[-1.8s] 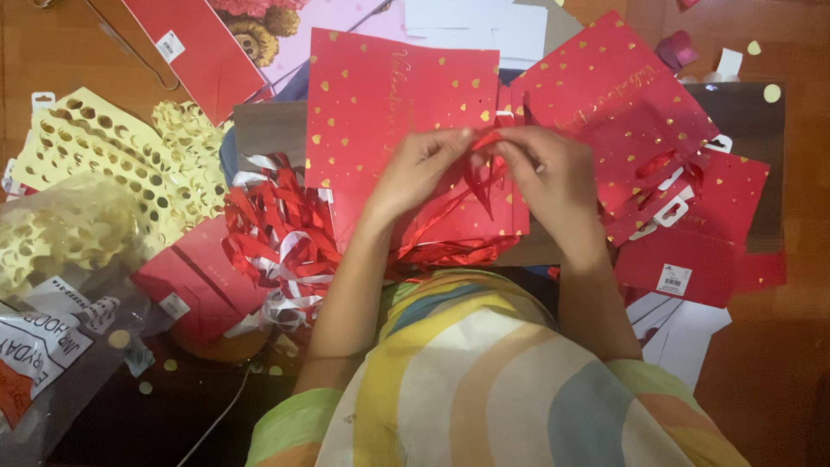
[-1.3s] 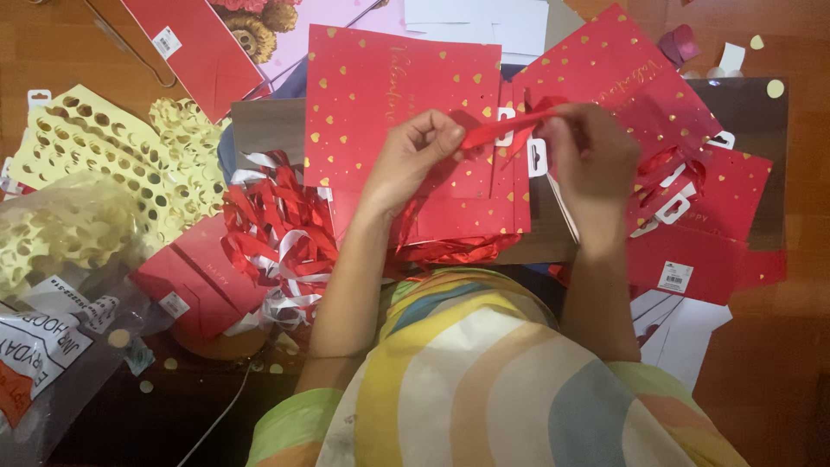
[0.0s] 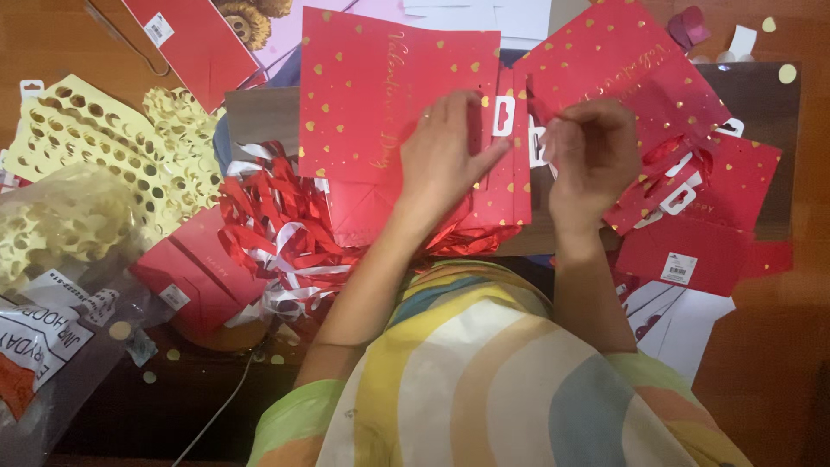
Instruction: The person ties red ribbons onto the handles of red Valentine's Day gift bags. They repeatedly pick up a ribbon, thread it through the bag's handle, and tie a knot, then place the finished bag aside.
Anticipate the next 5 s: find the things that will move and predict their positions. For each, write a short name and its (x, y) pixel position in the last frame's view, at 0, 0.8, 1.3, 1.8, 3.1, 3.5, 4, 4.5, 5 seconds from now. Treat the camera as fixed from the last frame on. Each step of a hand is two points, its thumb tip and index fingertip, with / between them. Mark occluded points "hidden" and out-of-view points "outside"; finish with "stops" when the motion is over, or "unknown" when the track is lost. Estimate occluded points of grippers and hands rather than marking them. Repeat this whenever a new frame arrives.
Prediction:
red satin ribbon: (542, 114) (495, 133) (497, 130) (499, 128) (453, 102) (448, 105) (451, 131) stops
left hand: (505, 139)/(474, 101) (449, 139)/(453, 110) (454, 136)/(460, 113) (455, 137)/(454, 133) (428, 47)/(426, 42) (447, 60)/(459, 42) (464, 78)/(452, 56) (460, 84)/(460, 79) (455, 79)/(433, 70)
right hand: (562, 126)/(570, 120) (476, 141)/(485, 133) (471, 141)/(479, 136) (477, 137)/(489, 117) (477, 149)/(476, 135) (486, 145)/(478, 128) (490, 108)/(491, 70) (489, 113)/(490, 70) (484, 113)/(477, 84)

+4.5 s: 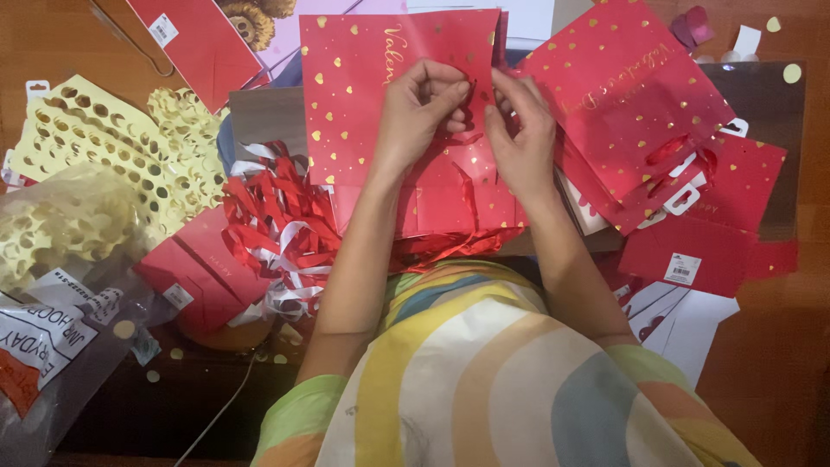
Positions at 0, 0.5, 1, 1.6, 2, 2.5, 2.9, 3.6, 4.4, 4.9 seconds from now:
red satin ribbon: (456, 130) (455, 131) (456, 112) (472, 112) (480, 105) (481, 98) (480, 96) (485, 104) (486, 109) (503, 125)
left hand: (463, 85)/(462, 79) (458, 80)/(435, 70) (426, 57)/(450, 68) (462, 93)/(463, 72) (473, 118)/(472, 71) (479, 109)/(466, 58) (478, 107)/(465, 60) (478, 116)/(469, 70) (479, 118)/(478, 75) (511, 144)/(487, 102)
right hand: (491, 113)/(492, 71) (486, 113)/(479, 85) (494, 88)/(484, 81) (527, 65)/(524, 62) (557, 57)/(549, 52) (535, 63)/(531, 62) (489, 124)/(501, 108) (518, 131)/(515, 117) (517, 165)/(522, 156) (535, 115)/(541, 103)

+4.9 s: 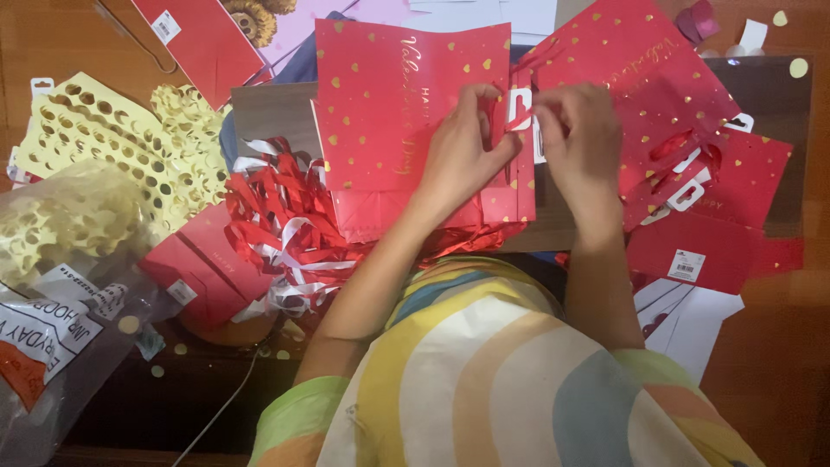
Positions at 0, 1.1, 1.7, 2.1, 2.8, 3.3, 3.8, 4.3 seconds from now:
red Valentine's Day gift bag: (412, 105) (402, 111) (398, 115) (408, 114) (404, 114) (406, 116) (430, 117) (413, 130)
red satin ribbon: (506, 119) (484, 109) (476, 109) (479, 105) (490, 122) (488, 133) (505, 140) (477, 124)
left hand: (514, 139)/(489, 96) (493, 144)/(471, 99) (490, 153)/(465, 126) (493, 156)/(470, 132) (484, 146)/(459, 123) (494, 160)/(473, 138) (518, 187)/(523, 178) (500, 174)/(493, 156)
right hand: (539, 109)/(544, 96) (507, 114)/(495, 93) (513, 97)/(507, 69) (506, 126)/(487, 140) (611, 130)/(554, 81) (528, 168)/(525, 144) (496, 155)/(494, 140) (571, 115)/(579, 75)

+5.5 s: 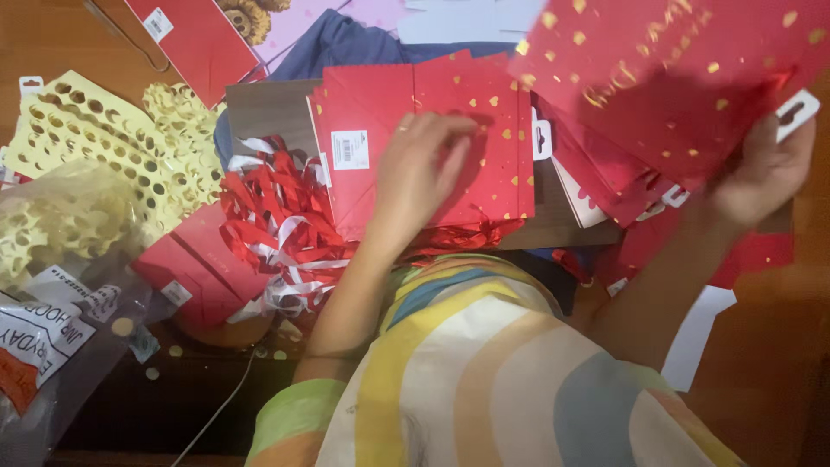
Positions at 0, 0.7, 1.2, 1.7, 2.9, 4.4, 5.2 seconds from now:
red Valentine's Day gift bag: (668, 71) (645, 99) stops
red Valentine's Day gift bag: (425, 149) (425, 149) (425, 149) (416, 150) (401, 131) stops
red satin ribbon: (772, 97) (706, 130) stops
red satin ribbon: hidden (494, 178) (509, 179) (532, 171) (511, 144) (478, 111) (482, 107)
left hand: (467, 146)/(471, 132) (482, 152)/(479, 146) (510, 110)/(512, 95) (515, 183)/(490, 136) (468, 137)/(460, 109) (449, 87)/(448, 85) (426, 90)/(424, 92)
right hand: (755, 124)/(773, 97) (538, 129)/(533, 114) (526, 120)/(522, 111) (542, 107)/(539, 104) (491, 151)/(496, 140) (488, 153)/(494, 129) (466, 172)/(490, 120)

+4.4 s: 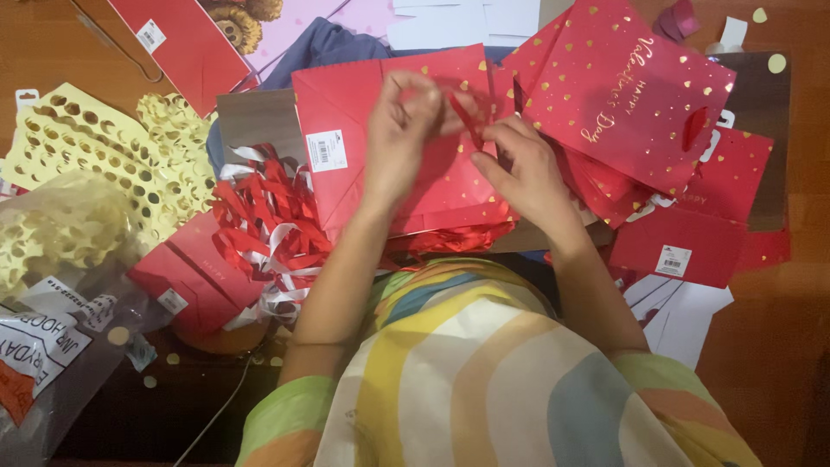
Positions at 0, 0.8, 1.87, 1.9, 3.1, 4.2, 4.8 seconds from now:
red Valentine's Day gift bag: (396, 136) (393, 138) (371, 144) (371, 142) (366, 145) (370, 143) (374, 145)
red satin ribbon: (464, 117) (469, 113) (433, 107) (431, 107) (433, 153) (428, 141) (443, 132)
left hand: (434, 94)/(433, 91) (413, 97)/(411, 98) (396, 72)/(400, 74) (394, 69)/(398, 70) (430, 102)/(435, 94) (412, 77)/(425, 84) (437, 101)/(438, 89)
right hand: (476, 158)/(482, 135) (455, 177)/(477, 126) (465, 136)/(459, 111) (462, 136)/(456, 113) (471, 122)/(468, 95) (460, 109)/(455, 98) (499, 77)/(496, 75)

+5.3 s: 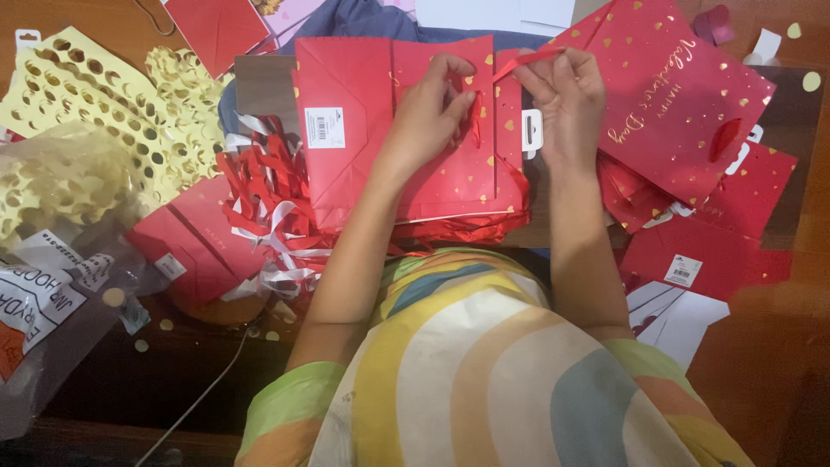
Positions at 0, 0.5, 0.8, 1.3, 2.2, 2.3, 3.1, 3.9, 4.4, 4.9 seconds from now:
red Valentine's Day gift bag: (397, 121) (395, 120) (394, 125) (390, 124) (427, 142) (442, 125) (464, 120) (393, 105) (392, 102) (399, 107)
red satin ribbon: (480, 101) (486, 94) (489, 92) (474, 118) hidden hidden hidden hidden hidden hidden
red satin ribbon: hidden hidden hidden hidden hidden hidden hidden hidden (456, 232) (487, 136)
left hand: (472, 93)/(469, 74) (497, 148)/(467, 101) (498, 145)/(470, 105) (469, 139)/(463, 98) (500, 218)/(510, 196) (500, 217)/(503, 195) (462, 207)/(439, 220) (482, 90)/(483, 70) (478, 93)/(481, 81) (463, 74)/(499, 98)
right hand: (564, 56)/(555, 53) (564, 57)/(561, 53) (564, 70)/(564, 67) (483, 182)/(484, 156) (482, 191)/(471, 148) (484, 189)/(475, 138) (524, 100)/(556, 40) (512, 173)/(513, 167) (480, 239)/(481, 230) (517, 125)/(520, 116)

